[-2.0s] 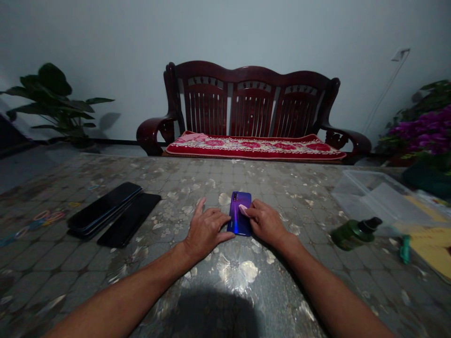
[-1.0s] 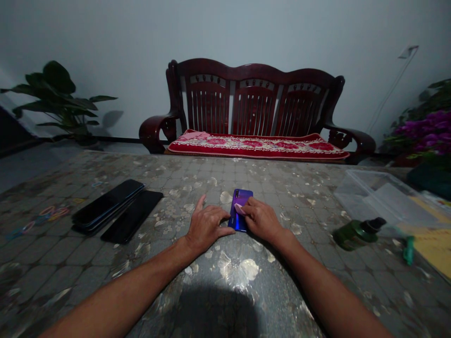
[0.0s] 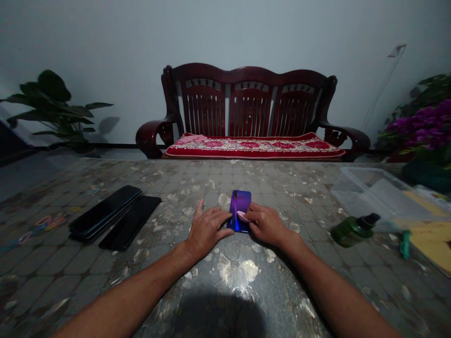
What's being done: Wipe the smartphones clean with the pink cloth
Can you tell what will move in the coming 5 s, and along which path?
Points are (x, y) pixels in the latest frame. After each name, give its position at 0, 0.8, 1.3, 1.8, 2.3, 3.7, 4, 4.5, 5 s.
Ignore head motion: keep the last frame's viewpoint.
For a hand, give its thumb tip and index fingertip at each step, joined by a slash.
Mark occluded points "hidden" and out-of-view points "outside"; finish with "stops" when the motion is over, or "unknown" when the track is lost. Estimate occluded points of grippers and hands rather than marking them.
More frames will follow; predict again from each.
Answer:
purple-blue smartphone: (240, 211) (237, 210) (234, 206) (233, 206) (235, 209) (235, 207) (236, 206) (235, 205) (238, 202)
pink cloth: (242, 215) (256, 214) (252, 207) (253, 199) (248, 192) (250, 192) (235, 201) (242, 196) (257, 191)
left hand: (231, 230)/(232, 216) (236, 232)/(235, 214) (238, 229)/(234, 208) (226, 217)/(232, 208) (228, 220)/(234, 213) (226, 216)/(232, 209) (226, 215)/(231, 209) stops
right hand: (249, 219)/(246, 222) (253, 213)/(250, 208) (249, 206)/(247, 202) (251, 196)/(248, 196) (249, 199)/(245, 202) (252, 198)/(246, 195) (240, 209)/(231, 199) (245, 203)/(238, 197) (256, 192)/(253, 198)

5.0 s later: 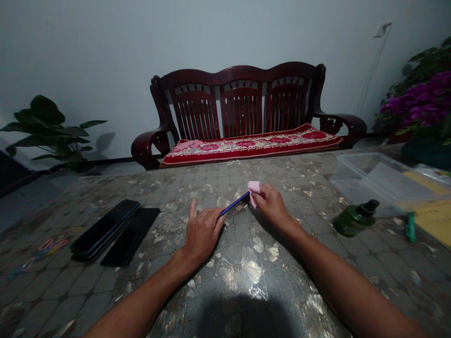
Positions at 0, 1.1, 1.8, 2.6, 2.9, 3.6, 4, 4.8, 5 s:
purple-blue smartphone: (235, 204) (229, 208) (224, 207) (221, 206) (232, 208) (233, 212) (225, 216) stops
pink cloth: (254, 191) (246, 197) (245, 198) (248, 203) (251, 202) (247, 209) (252, 200) (223, 216) (232, 199)
left hand: (223, 216)/(227, 210) (222, 212)/(227, 201) (233, 216)/(232, 196) (230, 209)/(234, 197) (239, 217)/(233, 192) (245, 228)/(234, 186) (236, 229)/(235, 179) (235, 240)/(241, 192) (232, 237)/(241, 192)
right hand: (252, 192)/(250, 198) (246, 204)/(245, 207) (246, 203)/(246, 208) (245, 199)/(246, 205) (244, 200)/(243, 203) (239, 204)/(238, 207) (249, 197)/(250, 205) (230, 220)/(219, 209) (239, 209)/(226, 196)

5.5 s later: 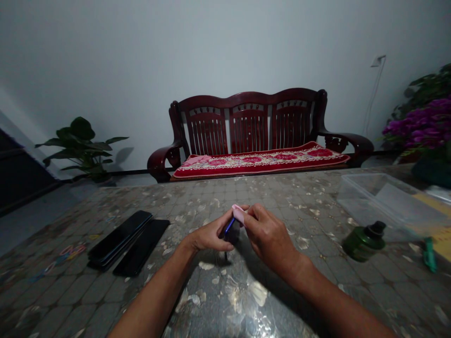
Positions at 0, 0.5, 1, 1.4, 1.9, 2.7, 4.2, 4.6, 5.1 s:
purple-blue smartphone: (229, 233) (230, 232) (229, 231) (232, 230) (232, 225) (230, 223) (227, 224) (225, 221) (223, 208)
pink cloth: (238, 214) (239, 214) (238, 215) (233, 218) (230, 224) (229, 230) (231, 239) (232, 242) (248, 222)
left hand: (234, 252)/(247, 208) (233, 254)/(245, 206) (231, 250)/(244, 205) (234, 247)/(243, 202) (239, 242)/(242, 199) (229, 211)/(235, 196) (223, 200)/(225, 204) (217, 196)/(222, 201) (207, 196)/(216, 199)
right hand: (245, 225)/(233, 210) (246, 226)/(233, 210) (245, 225)/(231, 211) (240, 230)/(225, 214) (238, 231)/(226, 225) (237, 235)/(226, 232) (238, 243)/(227, 241) (240, 246)/(229, 244) (248, 217)/(247, 225)

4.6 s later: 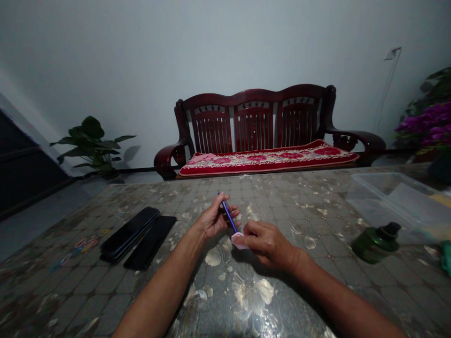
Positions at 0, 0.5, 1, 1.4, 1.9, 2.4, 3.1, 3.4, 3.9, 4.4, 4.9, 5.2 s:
purple-blue smartphone: (230, 219) (229, 206) (225, 206) (223, 203) (222, 204) (220, 203) (219, 201) (220, 201) (222, 204) stops
pink cloth: (238, 239) (255, 220) (246, 220) (245, 214) (248, 212) (257, 212) (256, 211) (254, 217) (251, 216) (250, 217) stops
left hand: (223, 194)/(228, 199) (212, 193)/(221, 197) (215, 198)/(225, 199) (210, 197)/(222, 196) (210, 197)/(218, 198) (204, 194)/(212, 196) (202, 192)/(210, 191) (204, 192)/(211, 191) (208, 195)/(215, 196) (209, 194)/(214, 195) stops
right hand: (247, 244)/(235, 242) (254, 215)/(254, 223) (246, 218)/(243, 222) (249, 220)/(241, 205) (251, 218)/(241, 211) (253, 209)/(256, 197) (254, 207)/(249, 197) (249, 214)/(249, 200) (252, 213)/(244, 212) (252, 214)/(243, 212) (253, 217)/(243, 212) (252, 217)/(243, 213)

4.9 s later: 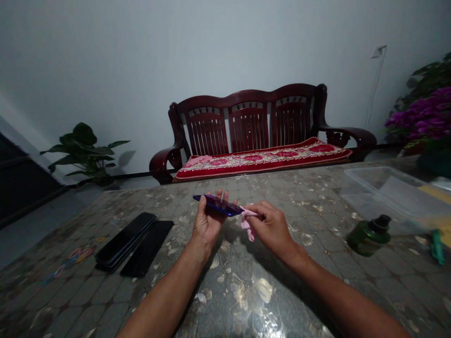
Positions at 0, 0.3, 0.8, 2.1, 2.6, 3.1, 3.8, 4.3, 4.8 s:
left hand: (206, 195)/(211, 193) (207, 195)/(211, 194) (207, 195)/(212, 195) (204, 197)/(221, 191) (204, 198)/(217, 195) (205, 196)/(212, 194) (206, 193)/(205, 189) (208, 195)/(212, 196) (209, 194)/(209, 192)

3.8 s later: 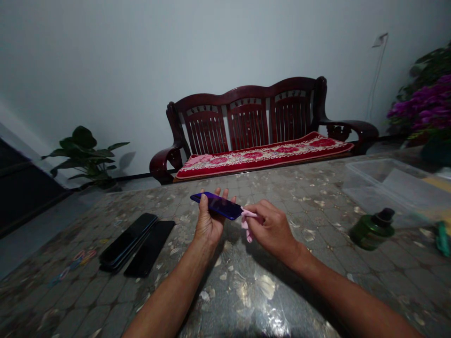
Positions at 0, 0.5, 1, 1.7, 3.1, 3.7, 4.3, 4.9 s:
purple-blue smartphone: (218, 206) (220, 207) (220, 208) (232, 223) (234, 226) (238, 226) stops
pink cloth: (247, 220) (247, 212) (247, 214) (249, 231) (267, 219) (268, 216) (250, 205) (246, 214)
left hand: (205, 192)/(205, 188) (207, 195)/(212, 195) (209, 193)/(208, 191) (224, 203)/(236, 204) (250, 225)/(243, 204) (253, 215)/(238, 201) (246, 263)/(245, 230) (238, 249)/(242, 240)
right hand: (251, 216)/(242, 215) (253, 217)/(243, 215) (253, 219)/(242, 217) (254, 233)/(244, 238) (265, 215)/(258, 213) (264, 212)/(259, 209) (250, 206)/(247, 205) (251, 215)/(245, 216)

